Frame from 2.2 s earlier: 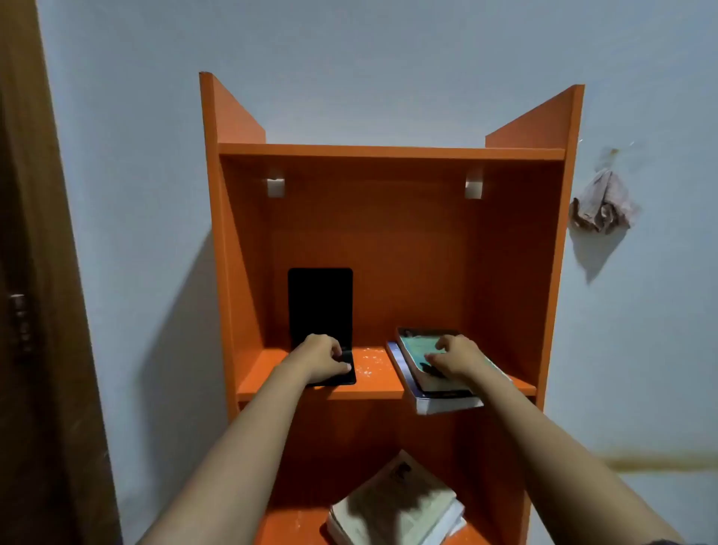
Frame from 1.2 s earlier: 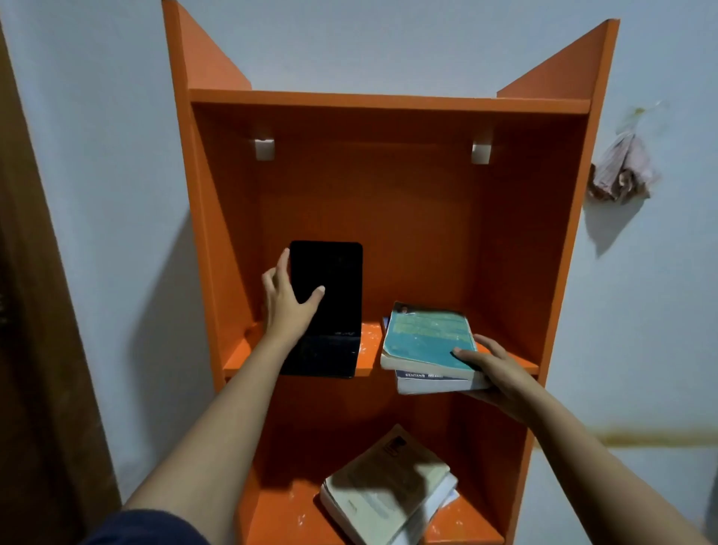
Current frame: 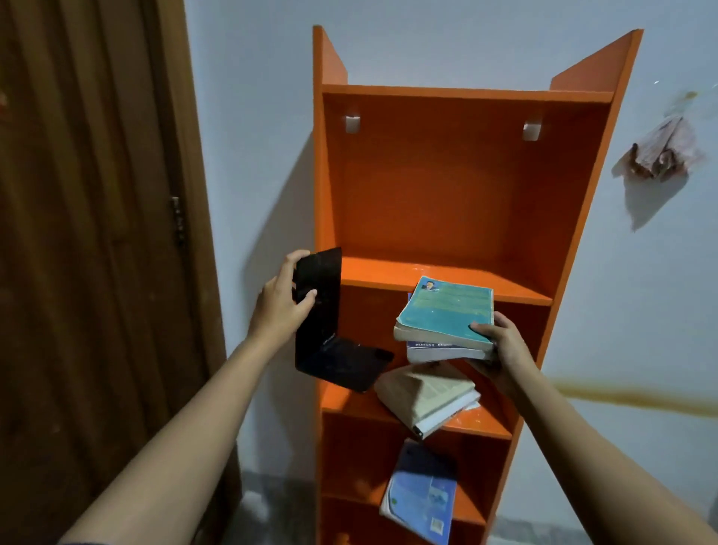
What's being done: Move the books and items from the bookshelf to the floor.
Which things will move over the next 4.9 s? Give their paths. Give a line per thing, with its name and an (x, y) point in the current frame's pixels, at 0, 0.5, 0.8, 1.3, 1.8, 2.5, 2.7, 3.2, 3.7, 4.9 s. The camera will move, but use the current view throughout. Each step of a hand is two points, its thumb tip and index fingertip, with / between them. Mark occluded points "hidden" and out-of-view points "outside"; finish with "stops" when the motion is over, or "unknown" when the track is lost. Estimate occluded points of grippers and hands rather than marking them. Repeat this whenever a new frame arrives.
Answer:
black metal bookend: (329, 331) outside outside outside outside outside outside outside stops
book stack with teal cover: (447, 317) (308, 447) (262, 480) outside outside outside outside outside stops
left hand: (315, 292)/(309, 255) (129, 497)/(116, 458) outside/(78, 517) outside outside outside outside outside (182, 475)/(174, 485) (383, 513)/(370, 500)
right hand: (466, 331)/(473, 311) (329, 448)/(327, 426) (282, 470)/(280, 454) outside outside outside outside outside (249, 472)/(245, 461) (415, 398)/(450, 394)

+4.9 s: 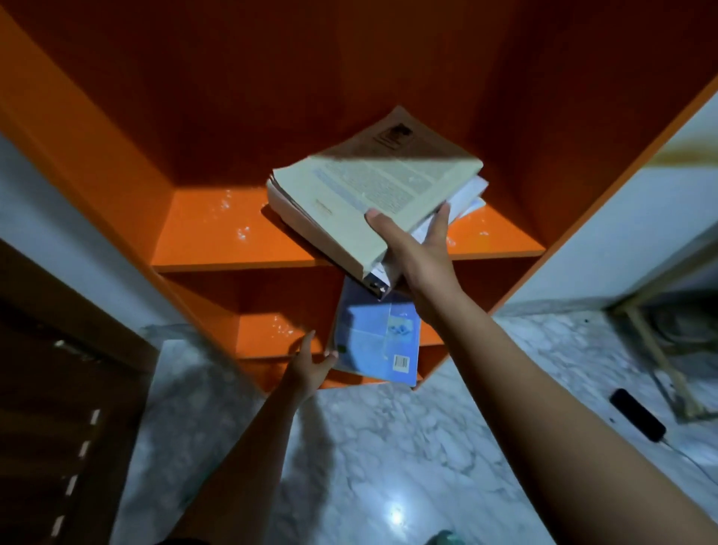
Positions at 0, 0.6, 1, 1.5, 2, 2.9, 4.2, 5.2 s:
thick book stack with cream cover: (374, 191) (368, 198) (373, 208) (381, 265) outside (172, 529) (234, 518) outside
blue paperback book: (378, 334) (379, 330) (370, 350) (299, 426) outside outside outside (217, 507)
left hand: (330, 351)/(311, 338) (346, 364)/(337, 343) (340, 377)/(325, 344) (266, 421)/(250, 388) outside outside outside outside
right hand: (365, 214)/(437, 190) (369, 224)/(434, 205) (382, 238)/(428, 212) (398, 320)/(430, 254) (113, 533)/(155, 402) (208, 502)/(196, 478) (252, 506)/(253, 473) (243, 486)/(232, 463)

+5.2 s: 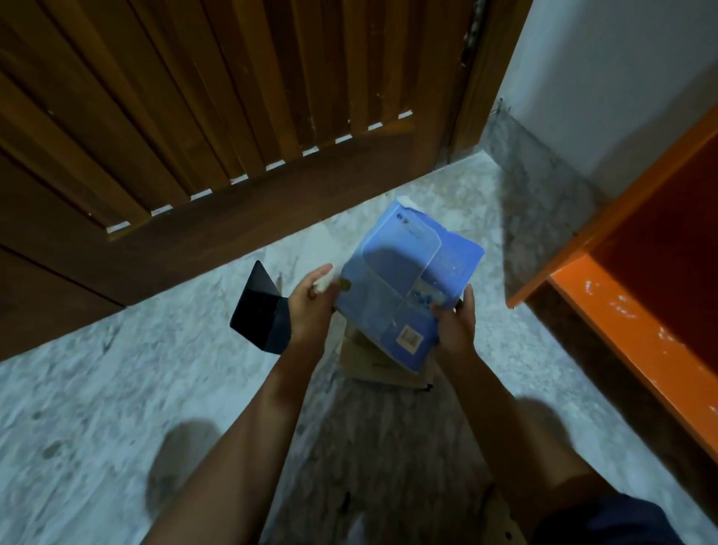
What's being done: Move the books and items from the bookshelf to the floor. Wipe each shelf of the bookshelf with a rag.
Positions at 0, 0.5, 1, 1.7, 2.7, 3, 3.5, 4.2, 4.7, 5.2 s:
blue paperback book: (406, 283) (401, 309) (399, 302) hidden hidden hidden hidden hidden hidden hidden
left hand: (336, 280)/(331, 269) (362, 328)/(358, 317) (365, 307)/(353, 297) unknown
right hand: (429, 313)/(445, 281) (445, 318)/(450, 281) (429, 319)/(436, 295) unknown

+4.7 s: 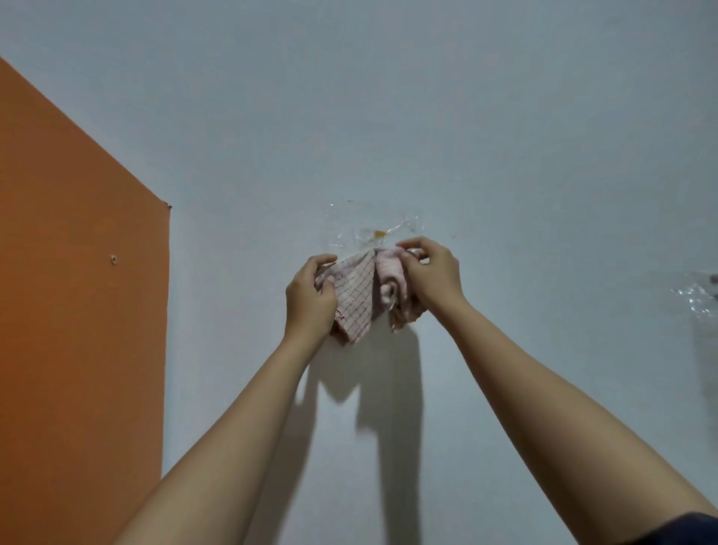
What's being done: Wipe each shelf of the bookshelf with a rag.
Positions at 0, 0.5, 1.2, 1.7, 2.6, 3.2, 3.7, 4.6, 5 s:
pink checkered rag: (370, 292) (407, 373) hidden hidden outside outside outside outside outside
left hand: (327, 279)/(336, 259) (376, 349)/(371, 326) unknown
right hand: (403, 251)/(396, 247) (418, 290)/(407, 290) unknown

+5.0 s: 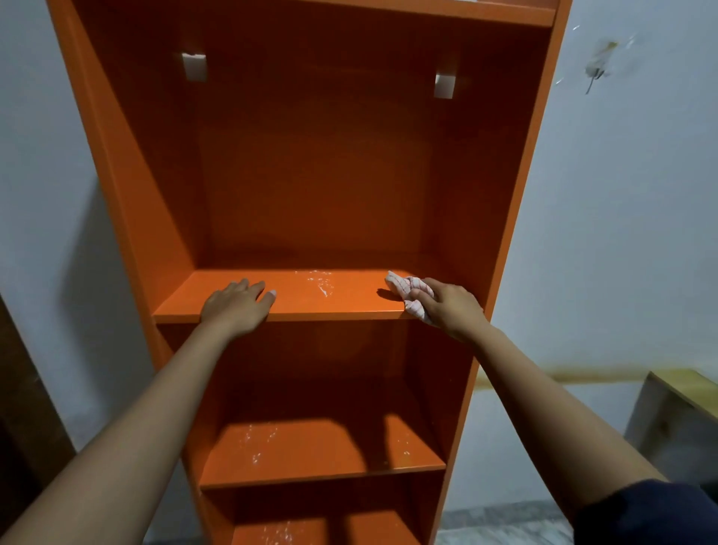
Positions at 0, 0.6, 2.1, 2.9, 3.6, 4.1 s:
pink checkered rag: (409, 294) (371, 231) (298, 314) (267, 288) (187, 298) (192, 330)
left hand: (272, 289)/(261, 278) (265, 289)/(252, 278) (243, 301)/(240, 287) (144, 265)/(103, 222) (144, 267)/(104, 225) (147, 317)/(120, 273)
right hand: (412, 287)/(414, 282) (376, 227)/(371, 233) (296, 309)/(294, 304) (265, 280)/(261, 279) (184, 290)/(176, 287) (192, 322)/(187, 315)

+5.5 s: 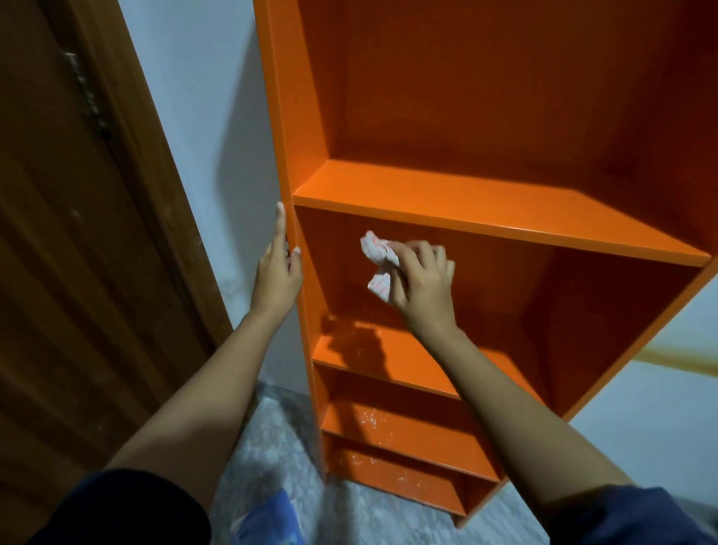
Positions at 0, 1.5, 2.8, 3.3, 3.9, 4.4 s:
pink checkered rag: (380, 265) (422, 366) (356, 345) (352, 327) (347, 309) (338, 332)
left hand: (296, 244)/(275, 201) (345, 357)/(338, 353) (314, 325)/(293, 310) unknown
right hand: (394, 266)/(388, 249) (424, 369)/(424, 360) (353, 344)/(344, 335) unknown

